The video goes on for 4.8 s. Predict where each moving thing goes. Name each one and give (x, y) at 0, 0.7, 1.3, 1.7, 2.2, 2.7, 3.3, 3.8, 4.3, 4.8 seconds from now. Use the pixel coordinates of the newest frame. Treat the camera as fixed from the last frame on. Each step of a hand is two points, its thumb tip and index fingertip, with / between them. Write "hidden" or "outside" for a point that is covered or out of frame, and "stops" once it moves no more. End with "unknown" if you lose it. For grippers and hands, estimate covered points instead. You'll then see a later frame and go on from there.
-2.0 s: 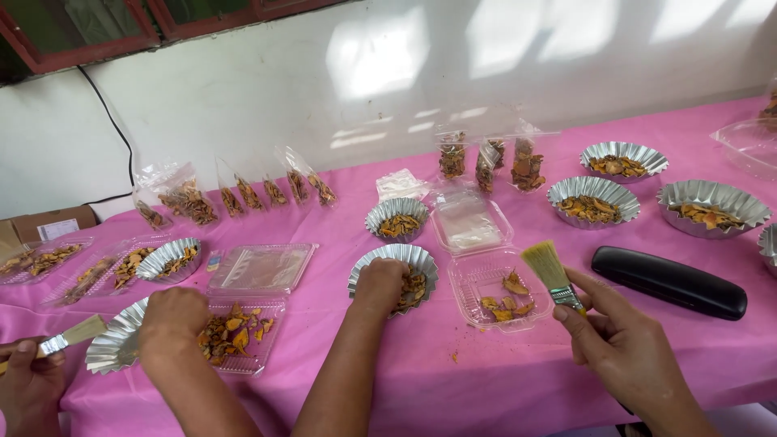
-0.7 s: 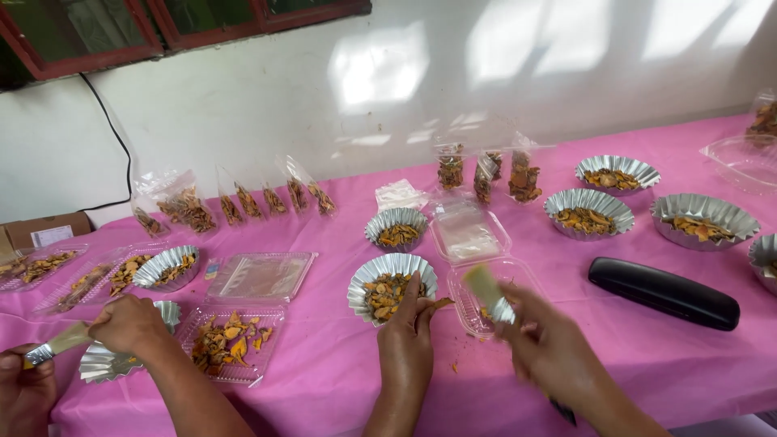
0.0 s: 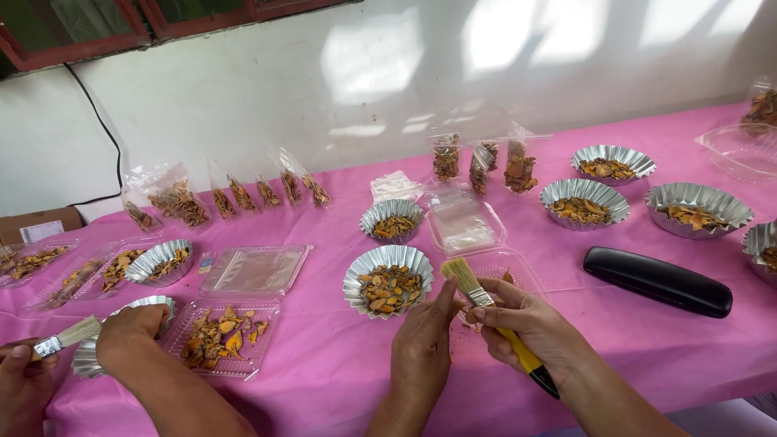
yellow-handled paintbrush: (495, 318) (494, 323) (501, 324) (514, 323) (540, 313) (578, 318) (549, 328) (541, 333) (496, 331) (511, 326)
left hand: (444, 314)/(452, 282) (454, 317)/(443, 280) (452, 322)/(430, 287) (445, 321)/(428, 285) (457, 313)/(451, 283) (431, 269)/(439, 267) (380, 276)/(385, 278) (379, 283)/(390, 262) (437, 305)/(447, 279) (431, 307)/(424, 277)
right hand: (475, 308)/(462, 289) (470, 318)/(465, 288) (490, 329)/(483, 283) (495, 336)/(490, 284) (525, 320)/(527, 269) (562, 322)/(562, 271) (536, 337)/(532, 285) (526, 340)/(522, 292) (484, 333)/(471, 300) (492, 327)/(486, 294)

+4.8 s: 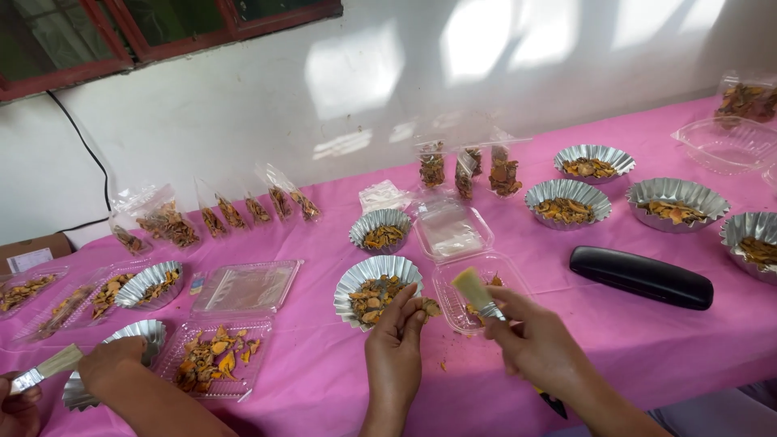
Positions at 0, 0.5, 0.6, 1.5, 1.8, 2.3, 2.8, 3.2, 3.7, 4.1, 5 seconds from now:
yellow-handled paintbrush: (501, 328) (492, 347) (489, 351) (494, 350) (485, 377) (477, 390) (532, 337) (575, 336) (557, 348) (549, 352) (490, 324)
dried turmeric slice: (430, 307) (454, 328) (462, 340) (438, 328) (438, 326) (436, 324) (441, 329) hidden hidden hidden hidden
left hand: (421, 313)/(414, 283) (447, 331)/(436, 298) (451, 340)/(445, 308) (432, 334)/(424, 305) (431, 335)/(419, 306) (427, 332)/(413, 307) (433, 335)/(423, 310) (470, 296)/(483, 260) (369, 295)/(373, 291) (363, 272)/(373, 276) (390, 282)/(382, 246)
right hand: (482, 329)/(476, 296) (476, 326)/(462, 310) (467, 334)/(448, 318) (480, 351)/(467, 319) (477, 375)/(453, 331) (462, 386)/(438, 343) (510, 325)/(510, 288) (565, 332)/(550, 287) (551, 352)/(532, 308) (546, 354)/(526, 313) (473, 318)/(460, 288)

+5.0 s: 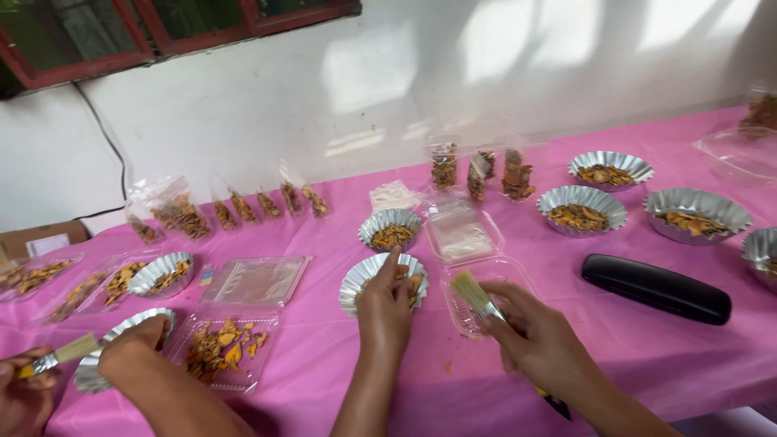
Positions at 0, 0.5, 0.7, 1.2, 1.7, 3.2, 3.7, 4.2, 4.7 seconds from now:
yellow-handled paintbrush: (501, 330) (514, 316) (514, 320) (511, 341) (531, 344) (610, 354) (586, 352) (511, 349) (541, 346)
dried turmeric slice: (415, 280) (447, 298) (445, 301) (478, 326) (468, 331) hidden hidden hidden hidden
dried turmeric slice: hidden hidden hidden hidden hidden hidden hidden (460, 304) (477, 303)
left hand: (401, 283)/(395, 247) (432, 307)/(412, 261) (435, 309)/(411, 263) (469, 338)/(454, 316) (460, 335)/(462, 325) (432, 284)/(444, 280) (381, 279)/(391, 282) (455, 307)/(457, 295) (470, 302)/(474, 298)
right hand: (484, 323)/(472, 293) (488, 310)/(482, 278) (490, 316)/(485, 283) (483, 324)/(475, 291) (510, 330)/(503, 289) (599, 321)/(597, 288) (574, 327)/(571, 291) (503, 342)/(488, 306) (520, 325)/(513, 290)

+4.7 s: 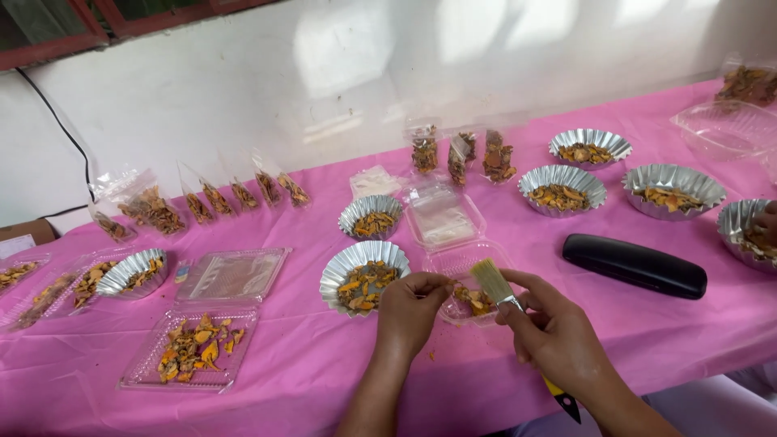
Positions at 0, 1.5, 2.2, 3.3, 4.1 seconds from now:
yellow-handled paintbrush: (522, 328) (543, 334) (473, 316) (481, 321) (483, 321)
dried turmeric slice: hidden hidden (411, 279) (423, 279) (449, 307)
left hand: (451, 287)/(455, 283) (358, 288)/(360, 286) (398, 282)/(400, 249) (414, 285)/(411, 250) (445, 311)/(444, 290)
right hand: (500, 308)/(494, 274) (530, 331)/(515, 297) (456, 312)/(441, 282) (463, 311)/(453, 278) (460, 304)/(459, 265)

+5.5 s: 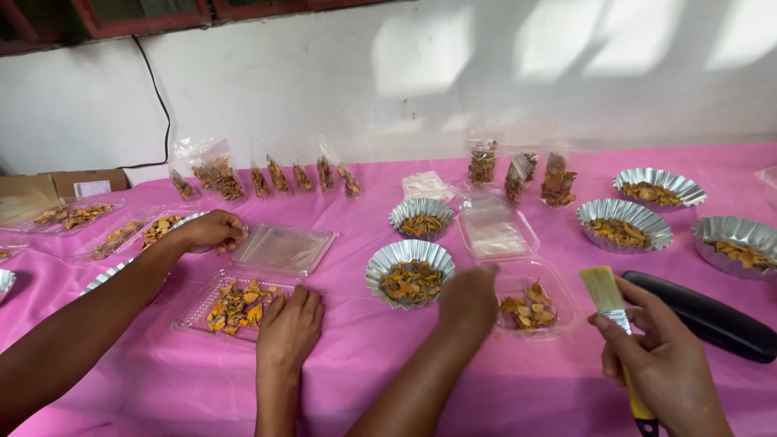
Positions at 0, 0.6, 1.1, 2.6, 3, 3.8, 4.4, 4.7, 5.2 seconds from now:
yellow-handled paintbrush: (623, 342) (598, 351) (523, 338) (539, 348) (547, 334) (619, 345) (598, 348) (601, 351) (537, 376)
dried turmeric slice: hidden hidden (469, 297) (507, 310) (488, 309) hidden hidden hidden hidden
left hand: (480, 290)/(494, 275) (398, 273)/(402, 277) (463, 303)/(473, 305) (495, 313)/(501, 296) (487, 311)/(489, 305) (494, 303)/(521, 285) (395, 266)/(397, 269) (395, 266)/(397, 267) (436, 278)/(435, 266)
right hand: (599, 324)/(611, 278) (575, 331)/(581, 289) (499, 322)/(493, 285) (510, 326)/(508, 295) (523, 327)/(527, 283) (594, 326)/(606, 281) (574, 332)/(578, 287) (576, 333)/(582, 286) (516, 360)/(508, 319)

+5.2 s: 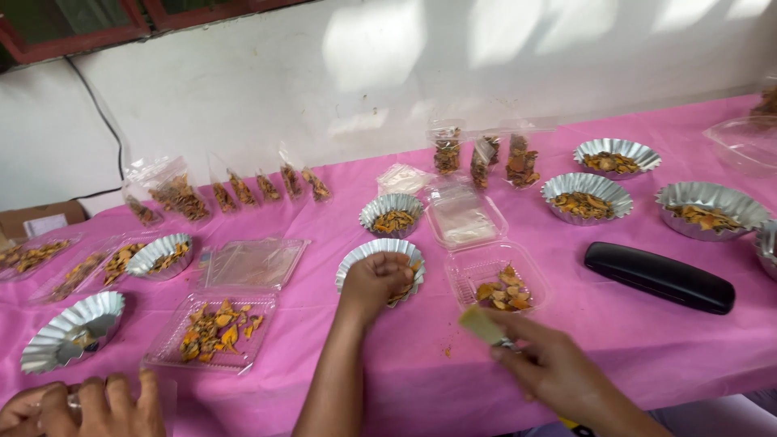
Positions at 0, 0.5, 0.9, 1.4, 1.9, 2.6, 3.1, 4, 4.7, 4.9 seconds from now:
yellow-handled paintbrush: (520, 361) (506, 339) (497, 347) (502, 357) (518, 343) (526, 320) (566, 320) (584, 330) (493, 339) (508, 317)
dried turmeric slice: (410, 269) (448, 293) (453, 290) (450, 302) (486, 311) (471, 312) (485, 302) hidden hidden hidden
left hand: (411, 275)/(410, 262) (443, 303)/(438, 275) (448, 307)/(436, 278) (449, 308)/(436, 278) (477, 316)/(487, 287) (471, 315)/(460, 284) (485, 308)/(486, 286) (381, 275)/(384, 277) (444, 283)/(455, 277) (448, 289)/(458, 281)
right hand: (498, 348)/(486, 307) (480, 319)/(479, 281) (477, 332)/(469, 299) (481, 346)/(465, 314) (490, 325)/(487, 298) (499, 303)/(503, 261) (533, 301)/(538, 256) (555, 310)/(559, 263) (472, 328)/(455, 288) (487, 306)/(482, 269)

